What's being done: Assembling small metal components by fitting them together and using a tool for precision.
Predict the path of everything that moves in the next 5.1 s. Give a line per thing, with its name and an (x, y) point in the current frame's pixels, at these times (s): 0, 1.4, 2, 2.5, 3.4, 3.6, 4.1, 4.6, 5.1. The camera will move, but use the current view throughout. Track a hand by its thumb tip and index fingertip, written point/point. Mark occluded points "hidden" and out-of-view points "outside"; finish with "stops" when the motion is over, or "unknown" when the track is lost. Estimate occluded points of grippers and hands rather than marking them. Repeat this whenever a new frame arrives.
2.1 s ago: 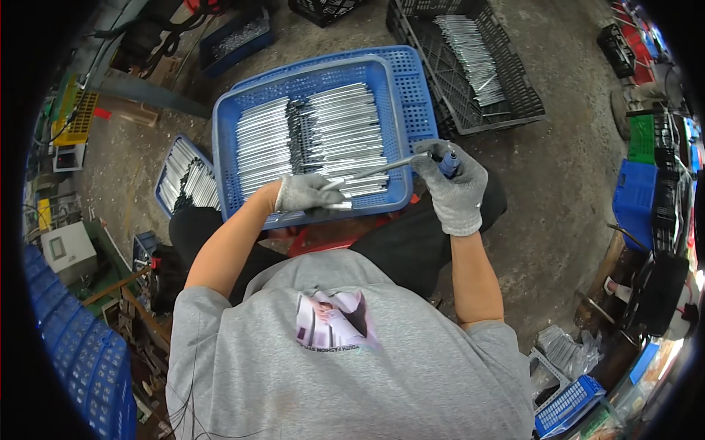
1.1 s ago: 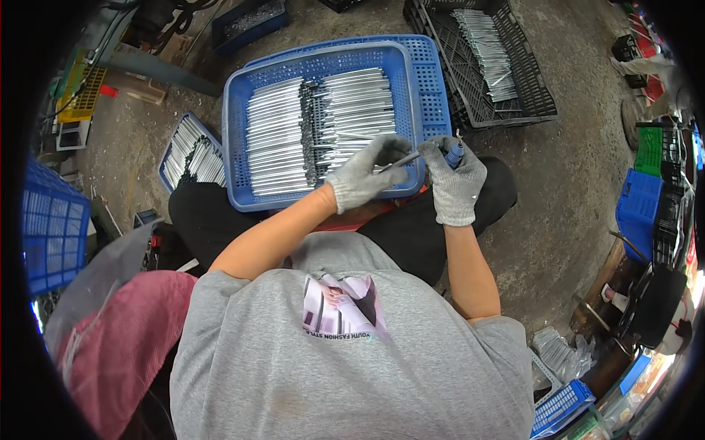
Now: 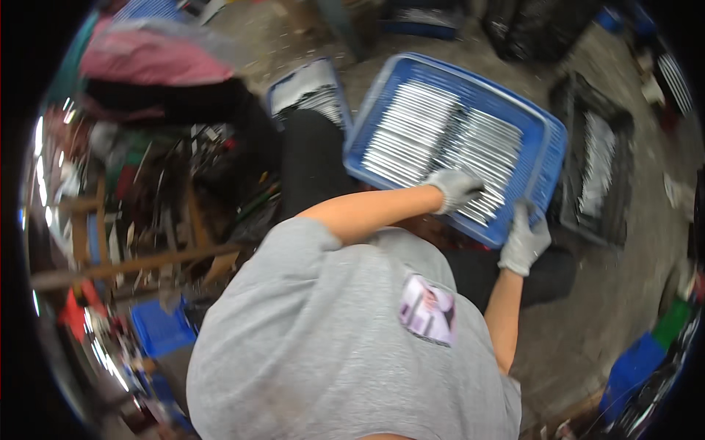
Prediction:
blue-handled deburring tool: hidden hidden (478, 219) (463, 218) (425, 216) (421, 220) (427, 219) (428, 221) (426, 234)
bunch of silver metal tubes: hidden (419, 157) (411, 126) (441, 164) (369, 185) (372, 191) (370, 200) (369, 201) (375, 202)
left hand: (479, 196)/(477, 192) (416, 174)/(417, 157) (420, 127)/(419, 119) (444, 165)/(454, 167) (363, 198)/(377, 184) (366, 204)/(377, 191) (364, 203)/(379, 193) (360, 203)/(378, 197) (371, 204)/(385, 197)
right hand: (518, 203)/(519, 204) (518, 211)/(523, 213) (470, 216)/(478, 206) (413, 221)/(416, 211) (428, 218)/(428, 209) (426, 221)/(426, 215) (430, 222)/(430, 223) (431, 225)/(434, 220) (426, 236)/(429, 231)

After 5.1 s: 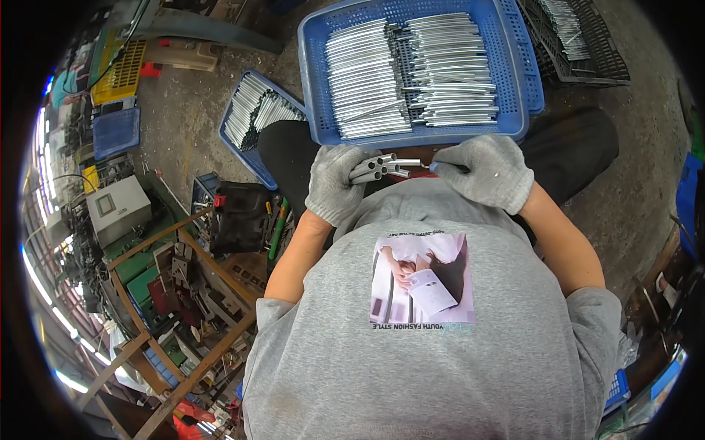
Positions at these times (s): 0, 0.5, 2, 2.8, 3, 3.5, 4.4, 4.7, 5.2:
blue-handled deburring tool: (439, 167) (515, 140) (502, 158) (496, 163) (497, 151) (491, 161) (509, 142) (503, 150) (505, 149)
bunch of silver metal tubes: (371, 168) (432, 104) (435, 132) (431, 149) (428, 149) (427, 147) (432, 120) (432, 126) (436, 131)
left hand: (369, 173)/(377, 157) (431, 113)/(427, 106) (440, 148)/(449, 141) (428, 154)/(445, 137) (427, 153)/(442, 137) (432, 149)/(440, 138) (436, 131)/(441, 124) (437, 139)/(449, 130) (442, 146)/(455, 139)
right hand: (441, 170)/(441, 162) (513, 137)/(515, 136) (509, 162)/(507, 152) (503, 161)/(500, 152) (502, 156)/(499, 150) (495, 166)/(490, 158) (515, 148)/(515, 140) (512, 155)/(509, 142) (516, 155)/(513, 143)

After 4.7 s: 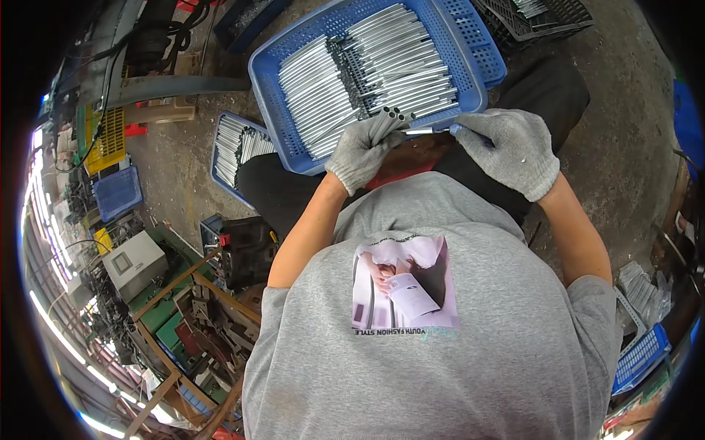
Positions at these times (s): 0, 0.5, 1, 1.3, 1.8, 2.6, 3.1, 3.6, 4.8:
blue-handled deburring tool: (460, 131) (462, 129) (514, 156) (538, 158) (538, 149) (534, 161) (520, 169) (522, 161) (522, 157)
bunch of silver metal tubes: (387, 126) (390, 131) (445, 135) (469, 138) (407, 92) (451, 125) (460, 140) (458, 148) (430, 114)
left hand: (395, 139)/(405, 126) (401, 144)/(411, 133) (453, 143)/(462, 128) (465, 139)/(486, 128) (419, 102)/(418, 93) (445, 140)/(463, 133) (454, 143)/(473, 136) (453, 150)/(472, 136) (425, 129)/(438, 117)
right hand: (471, 134)/(466, 121) (476, 133)/(470, 121) (527, 160)/(525, 148) (542, 161)/(543, 153) (538, 153)/(539, 148) (538, 166)/(535, 156) (528, 170)/(527, 160) (527, 166)/(526, 158) (527, 162)/(524, 156)

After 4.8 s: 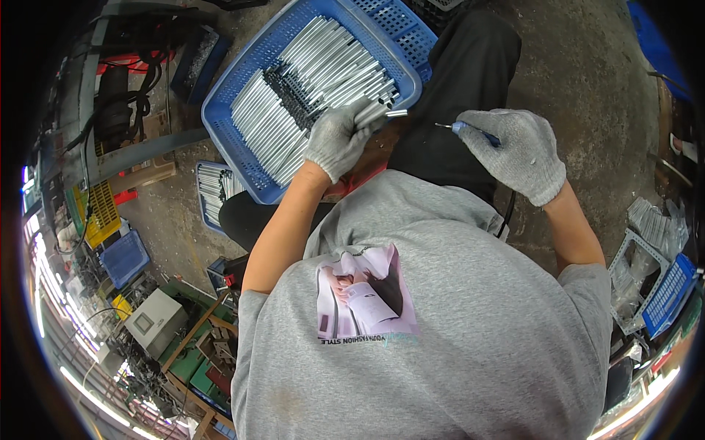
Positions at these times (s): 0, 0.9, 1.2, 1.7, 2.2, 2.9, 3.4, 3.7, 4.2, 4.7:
blue-handled deburring tool: (465, 129) (460, 128) (456, 130) (461, 121) (461, 129) (454, 133) (452, 144) (453, 139) (450, 128) (445, 128)
bunch of silver metal tubes: (369, 114) (396, 141) (391, 142) (360, 114) (368, 110) (389, 133) (394, 143) (392, 144) (346, 104) (371, 122)
left hand: (368, 131)/(378, 115) (401, 142)/(404, 127) (403, 147)/(403, 126) (372, 124)/(374, 109) (362, 124)/(363, 110) (394, 146)/(403, 137) (389, 145)/(404, 130) (390, 145)/(403, 129) (349, 116)/(348, 107) (374, 132)/(379, 130)
right hand: (470, 132)/(468, 126) (465, 137)/(461, 127) (464, 143)/(461, 134) (464, 128)/(462, 117) (467, 131)/(467, 128) (460, 136)/(455, 124) (461, 141)/(458, 133) (457, 137)/(459, 130) (455, 131)/(454, 123) (450, 133)/(448, 122)

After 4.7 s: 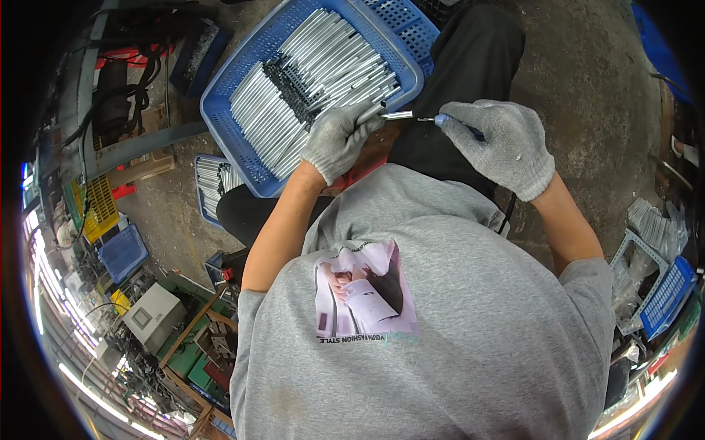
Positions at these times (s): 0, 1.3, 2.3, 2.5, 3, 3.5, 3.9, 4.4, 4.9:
blue-handled deburring tool: (447, 121) (444, 130) (443, 128) (444, 122) (440, 134) (437, 117) (453, 86) (473, 46) (455, 29)
bunch of silver metal tubes: (372, 114) (379, 131) (392, 127) (397, 131) (397, 126) (394, 126) (347, 96) hidden hidden
left hand: (375, 125)/(380, 123) (377, 132)/(387, 119) (402, 134)/(396, 129) (408, 141)/(401, 134) (400, 133)/(396, 122) (396, 132)/(395, 122) (356, 96)/(349, 95) (375, 105)/(363, 76) (372, 91)/(369, 61)
right hand: (453, 126)/(450, 115) (450, 135)/(447, 127) (448, 132)/(445, 118) (452, 127)/(449, 114) (449, 136)/(448, 129) (441, 119)/(440, 108) (447, 92)/(448, 83) (467, 55)/(461, 34) (458, 27)/(450, 7)

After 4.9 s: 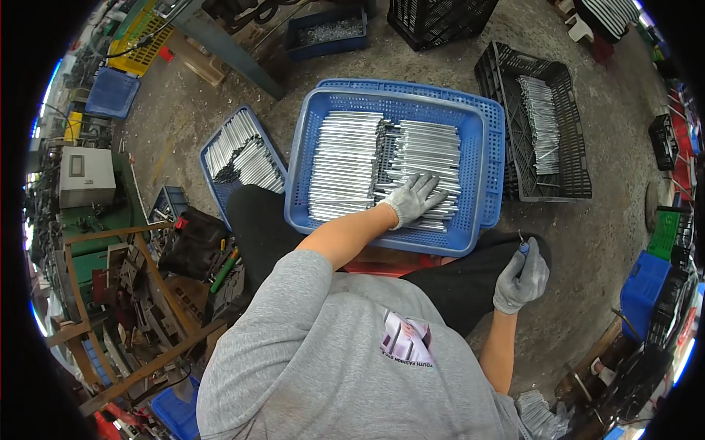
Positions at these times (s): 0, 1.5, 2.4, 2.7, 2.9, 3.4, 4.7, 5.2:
blue-handled deburring tool: (523, 251) (527, 245) (528, 242) (528, 242) (525, 235) (525, 238) hidden (434, 243)
bunch of silver metal tubes: hidden hidden hidden hidden hidden (349, 217) (413, 197) (380, 202)
left hand: (422, 210)/(441, 189) (388, 153)/(389, 147) (428, 154)/(412, 134) (371, 185)/(372, 168) (356, 207)/(355, 188) (359, 222)/(349, 215) (424, 198)/(433, 194) (389, 218)/(395, 210)
right hand: (525, 250)/(534, 240) (528, 246)/(535, 233) (530, 241)/(534, 231) (528, 240)/(535, 230) (525, 235)/(530, 224) (524, 236)/(532, 226) (366, 234)/(373, 224) (434, 249)/(438, 242)

